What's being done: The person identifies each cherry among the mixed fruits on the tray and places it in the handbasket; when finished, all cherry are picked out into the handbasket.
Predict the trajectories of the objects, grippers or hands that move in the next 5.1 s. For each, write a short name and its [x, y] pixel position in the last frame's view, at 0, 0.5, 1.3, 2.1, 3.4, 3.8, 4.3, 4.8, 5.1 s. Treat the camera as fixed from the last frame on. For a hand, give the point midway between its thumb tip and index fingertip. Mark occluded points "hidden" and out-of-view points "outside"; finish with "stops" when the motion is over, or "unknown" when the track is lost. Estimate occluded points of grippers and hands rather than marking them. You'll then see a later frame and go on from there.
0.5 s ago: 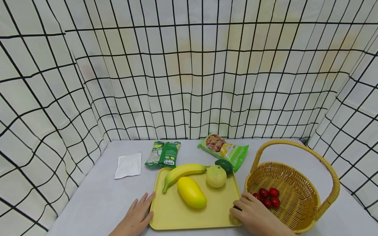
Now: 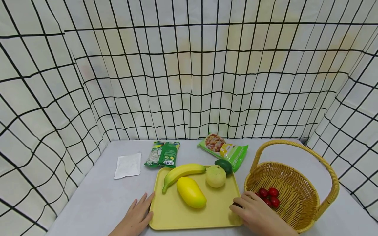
dark red cherry: [238, 205] [239, 201] [246, 194] [259, 191] [277, 194] [279, 193] [281, 192] [282, 194] [283, 195]
right hand: [227, 211] [227, 207] [234, 197] [249, 190] [262, 191] [268, 191] [272, 191] [274, 194] [274, 197]

